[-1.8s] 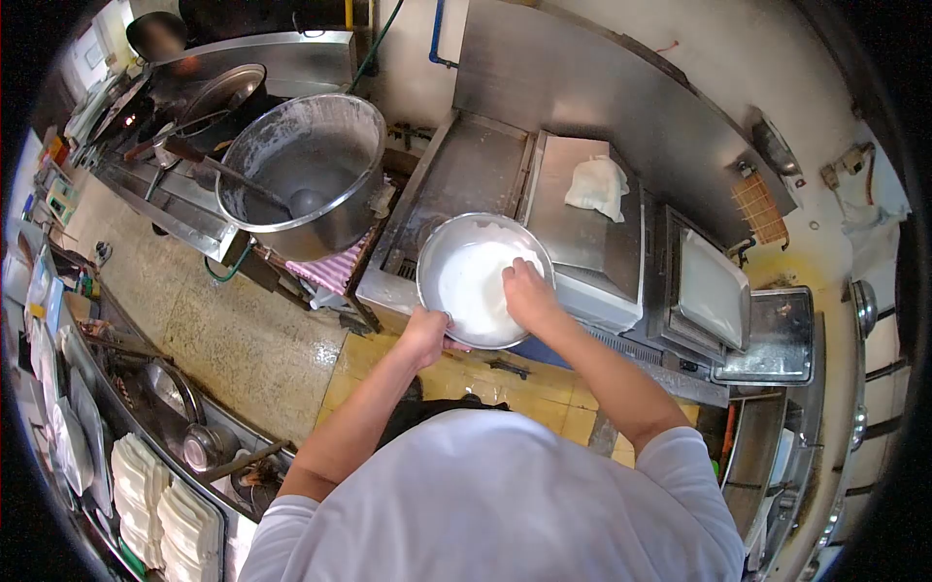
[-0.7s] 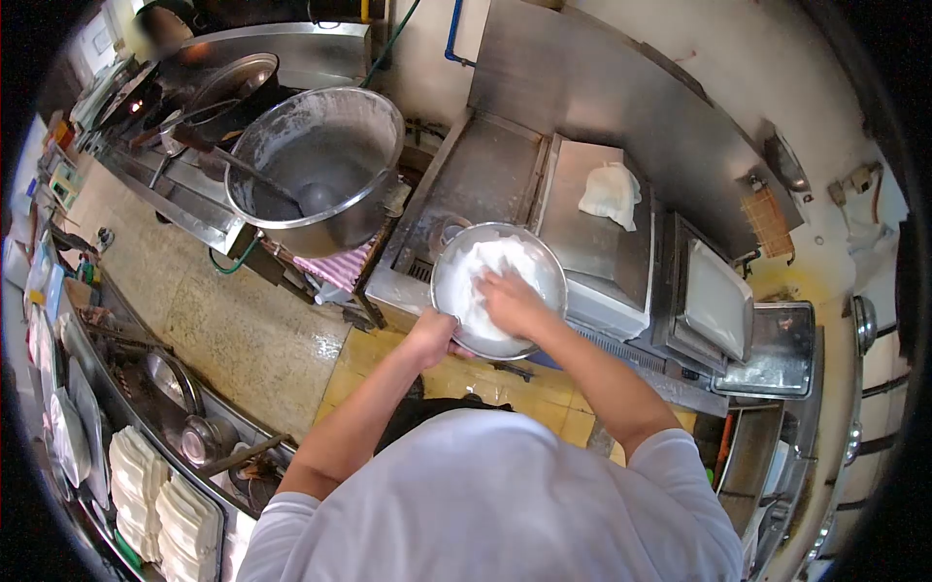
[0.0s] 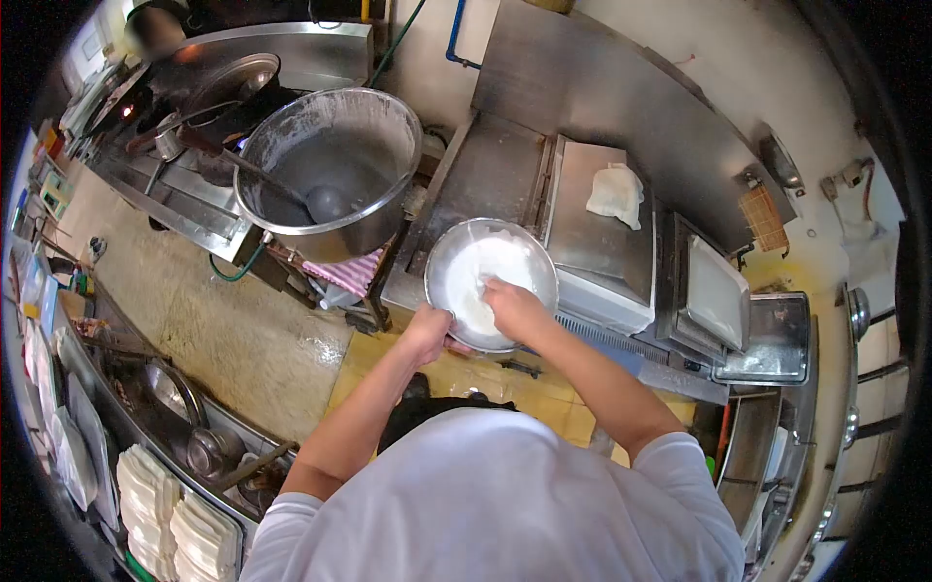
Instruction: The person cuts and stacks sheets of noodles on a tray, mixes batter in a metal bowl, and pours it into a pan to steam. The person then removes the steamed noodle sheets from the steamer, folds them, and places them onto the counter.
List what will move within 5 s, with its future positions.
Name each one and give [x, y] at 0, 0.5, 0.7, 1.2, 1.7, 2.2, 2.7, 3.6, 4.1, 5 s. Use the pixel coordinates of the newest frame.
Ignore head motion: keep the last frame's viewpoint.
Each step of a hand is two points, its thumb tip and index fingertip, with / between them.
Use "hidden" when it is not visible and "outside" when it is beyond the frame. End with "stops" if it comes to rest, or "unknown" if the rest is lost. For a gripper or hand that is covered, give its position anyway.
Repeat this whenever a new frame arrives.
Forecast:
small metal mixing bowl: [491, 284] [482, 280] [484, 284] [494, 277] [509, 273] [502, 268] [499, 267] [486, 265] stops
left hand: [453, 319]/[460, 307] [444, 316]/[449, 308] [447, 319]/[450, 307] [458, 312]/[460, 306] [474, 308]/[478, 298] [466, 301]/[468, 288] [462, 301]/[465, 290] [451, 295]/[455, 293] [449, 293]/[456, 288] [453, 293]/[460, 285]
right hand: [502, 303]/[492, 299] [484, 318]/[484, 297] [486, 318]/[489, 284] [510, 298]/[512, 289] [500, 270]/[499, 254] [493, 305]/[476, 290] [486, 284]/[477, 262] [499, 279]/[487, 269] [483, 308]/[460, 293] [485, 300]/[461, 286]

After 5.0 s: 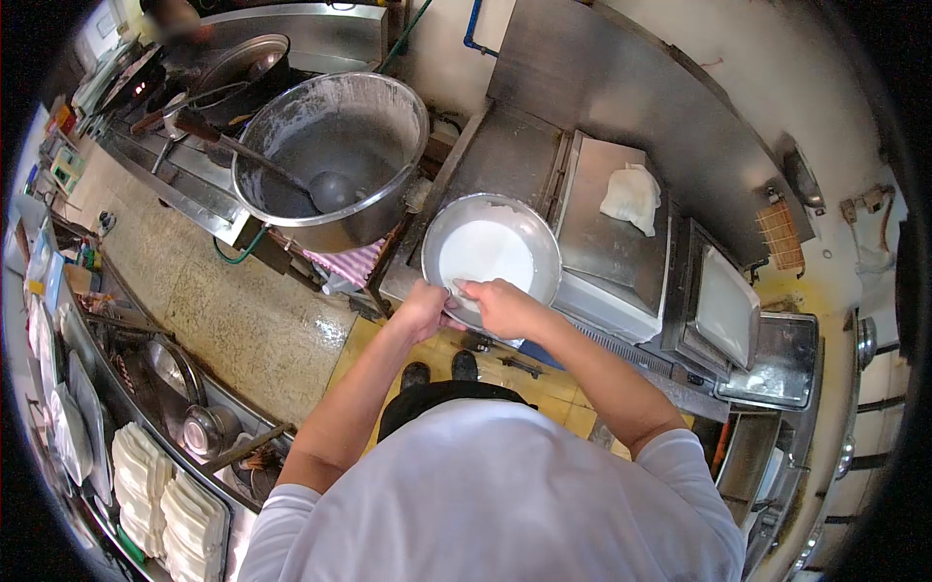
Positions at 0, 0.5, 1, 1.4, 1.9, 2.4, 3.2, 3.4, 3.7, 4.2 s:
small metal mixing bowl: [491, 262] [491, 264] [498, 261] [493, 253] [508, 248] [510, 194] [543, 208] [545, 217] [543, 216] [536, 214]
left hand: [451, 294]/[459, 284] [451, 295]/[457, 289] [455, 293]/[462, 287] [455, 284]/[460, 282] [473, 277]/[478, 273] [468, 216]/[473, 213] [456, 219]/[453, 227] [447, 256]/[443, 253] [447, 290]/[443, 284] [447, 312]/[441, 305]
right hand: [483, 304]/[459, 288] [506, 295]/[483, 274] [476, 298]/[473, 265] [493, 284]/[488, 252] [502, 285]/[495, 279] [567, 208]/[574, 197] [593, 232]/[591, 231] [595, 239]/[595, 238] [591, 238]/[591, 236] [580, 227]/[585, 226]

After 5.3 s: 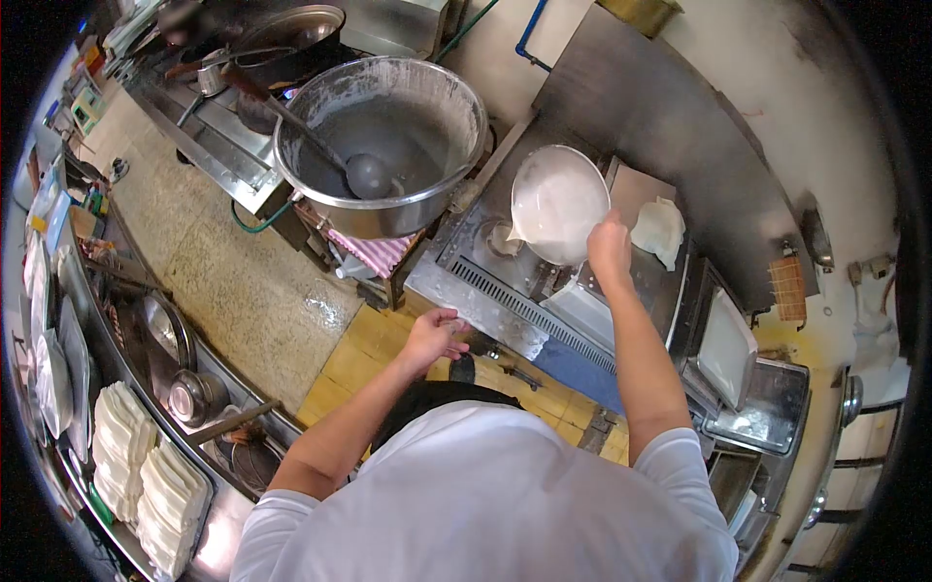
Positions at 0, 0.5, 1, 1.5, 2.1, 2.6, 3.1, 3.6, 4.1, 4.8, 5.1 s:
small metal mixing bowl: [559, 205] [558, 196] [550, 198] [544, 201] [536, 202] [536, 205] [541, 205] [539, 204] [547, 207] [733, 326] [746, 360]
left hand: [459, 321]/[456, 314] [456, 323]/[453, 315] [454, 327]/[451, 316] [449, 327]/[448, 316] [452, 325]/[450, 315] [458, 324]/[453, 314] [459, 324]/[455, 312] [462, 322]/[457, 310] [463, 324]/[457, 313] [559, 348]/[557, 342] [628, 382]/[620, 374]
right hand: [605, 225]/[609, 220] [603, 222]/[610, 216] [596, 225]/[607, 219] [590, 227]/[600, 220] [587, 227]/[594, 219] [586, 229]/[591, 219] [589, 229]/[593, 220] [589, 229]/[593, 221] [594, 235]/[601, 226] [733, 373]/[735, 369] [749, 389]/[753, 388]

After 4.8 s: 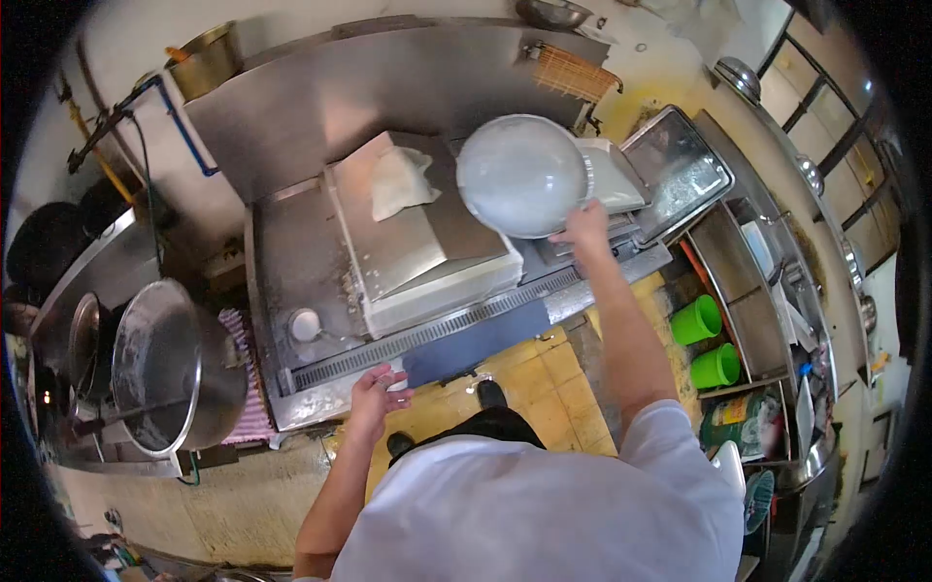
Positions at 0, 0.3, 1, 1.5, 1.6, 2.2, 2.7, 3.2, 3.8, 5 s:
small metal mixing bowl: [523, 176] [589, 173] [566, 168] [569, 180] [574, 176] [484, 253] [172, 353] [127, 366] [113, 379] [80, 340]
left hand: [386, 375]/[388, 368] [484, 327]/[476, 324] [534, 299]/[523, 300] [531, 301]/[521, 302] [530, 301]/[520, 302] [454, 270]/[452, 275] [141, 400]/[161, 383] [109, 414]/[120, 397] [98, 413]/[113, 404] [90, 399]/[60, 376]
right hand: [568, 210]/[572, 202] [623, 188]/[629, 182] [601, 173]/[606, 165] [606, 190]/[605, 188] [611, 186]/[610, 185] [550, 237]/[541, 233] [189, 334]/[166, 297] [130, 416]/[117, 395] [120, 391]/[123, 385] [158, 375]/[149, 359]

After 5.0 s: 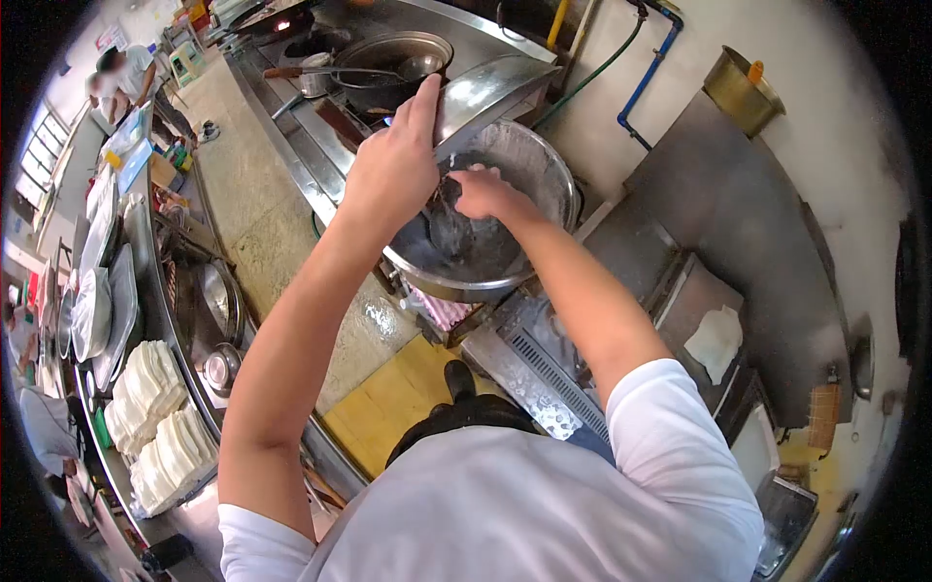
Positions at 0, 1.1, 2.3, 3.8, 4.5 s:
small metal mixing bowl: [488, 99] [469, 235] [571, 266] hidden hidden
steel steamer lid: [699, 332] [699, 332] [697, 356] [263, 574] [249, 555]
small white rag: [715, 340] [715, 340] [711, 340] [263, 564] [243, 566]
left hand: [423, 146]/[426, 79] [466, 194]/[440, 174] [608, 448]/[604, 431] outside outside
right hand: [461, 197]/[465, 174] [519, 199]/[525, 198] [726, 340]/[727, 343] [301, 581]/outside [236, 565]/[229, 559]

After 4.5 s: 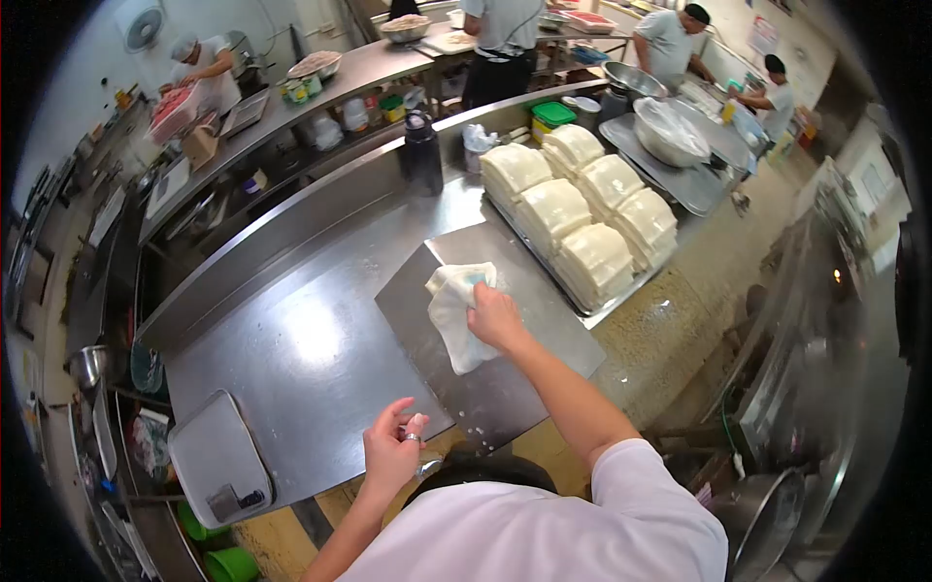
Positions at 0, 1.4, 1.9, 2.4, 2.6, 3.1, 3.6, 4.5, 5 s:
steel steamer lid: [488, 332] [465, 363] stops
small white rag: [462, 310] [472, 288] stops
left hand: [419, 418]/[413, 402] [501, 555]/[517, 542] outside outside outside outside outside outside outside
right hand: [475, 308]/[481, 299] [508, 562]/[516, 560] outside outside outside outside outside unknown

